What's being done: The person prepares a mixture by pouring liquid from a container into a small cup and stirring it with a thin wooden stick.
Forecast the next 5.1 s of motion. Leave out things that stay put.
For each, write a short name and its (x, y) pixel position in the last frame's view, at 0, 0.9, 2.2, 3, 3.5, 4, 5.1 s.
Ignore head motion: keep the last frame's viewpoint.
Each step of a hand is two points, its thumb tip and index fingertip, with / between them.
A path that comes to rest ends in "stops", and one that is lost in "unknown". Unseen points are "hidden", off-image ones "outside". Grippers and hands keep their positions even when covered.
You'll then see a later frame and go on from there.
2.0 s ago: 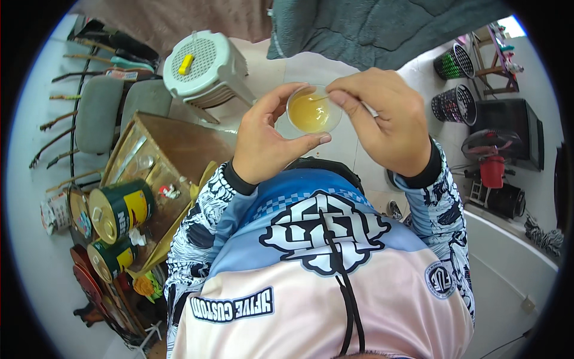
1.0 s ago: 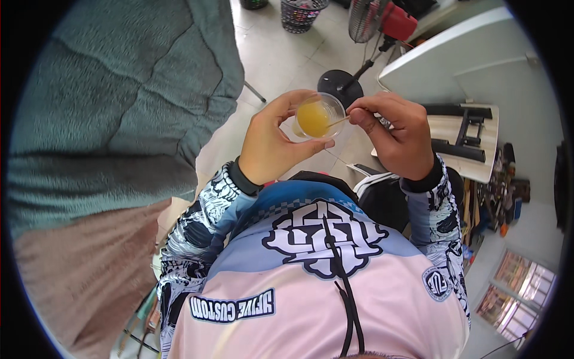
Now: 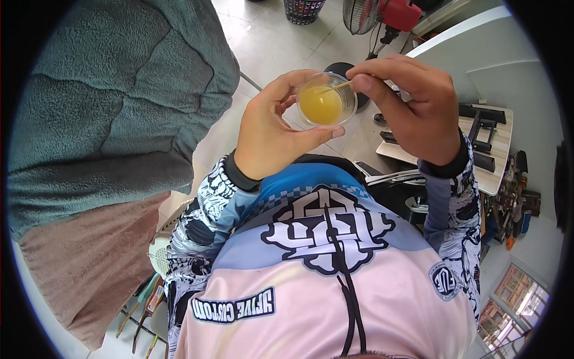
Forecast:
small clear plastic cup: (325, 101) (283, 138) (130, 236) (151, 213) (140, 228) (132, 222) (125, 228)
thin wooden stirring stick: (341, 85) (296, 147) (100, 282) (107, 64) hidden hidden (115, 266)
left hand: (334, 134)/(319, 72) (295, 174)/(276, 99) (152, 292)/(97, 157) (184, 260)/(128, 156) (180, 276)/(117, 172) (172, 270)/(105, 166) (157, 245)/(105, 215)
right hand: (359, 88)/(358, 82) (311, 132)/(309, 118) (52, 318)/(46, 279) unknown

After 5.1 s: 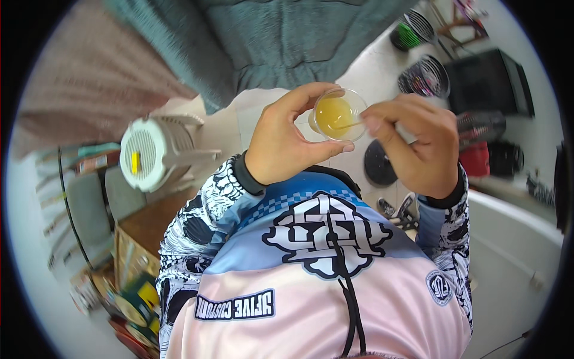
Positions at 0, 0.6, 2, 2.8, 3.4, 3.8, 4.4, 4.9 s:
small clear plastic cup: (338, 115) (249, 237) (216, 262) (212, 272) (207, 265) (207, 263) stops
thin wooden stirring stick: (353, 124) (247, 257) hidden (213, 284) hidden hidden (201, 277) (197, 279)
left hand: (342, 151)/(335, 90) (272, 248)/(233, 221) (229, 256)/(204, 268) (223, 265)/(200, 278) (217, 258)/(195, 269) stops
right hand: (369, 119)/(367, 113) (255, 247)/(251, 247) (207, 270)/(202, 269) (209, 280)/(205, 278) (204, 275)/(201, 271) (201, 273)/(197, 269) (200, 275)/(198, 270) (205, 277)/(202, 274)

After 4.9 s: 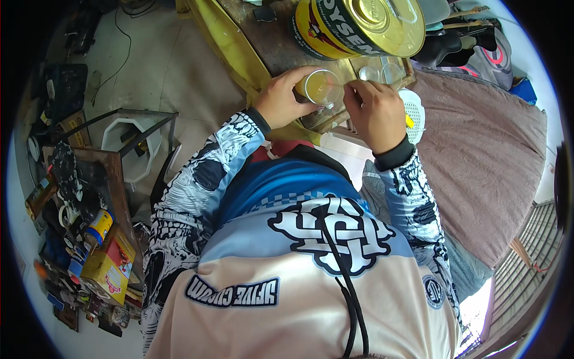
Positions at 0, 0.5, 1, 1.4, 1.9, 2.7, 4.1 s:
small clear plastic cup: (319, 88) (322, 88) (324, 89) (326, 90) (327, 91) (319, 92) (454, 294)
thin wooden stirring stick: (337, 85) (336, 87) (335, 103) hidden hidden (351, 101) hidden
left hand: (320, 105)/(318, 69) (325, 107)/(322, 71) (327, 109)/(325, 72) (330, 110)/(328, 75) (333, 113)/(334, 77) (324, 116)/(322, 73) unknown
right hand: (338, 99)/(341, 96) (347, 98)/(350, 97) (345, 108)/(349, 107) (355, 100)/(359, 100) (353, 106)/(354, 105) (357, 106)/(361, 99) outside

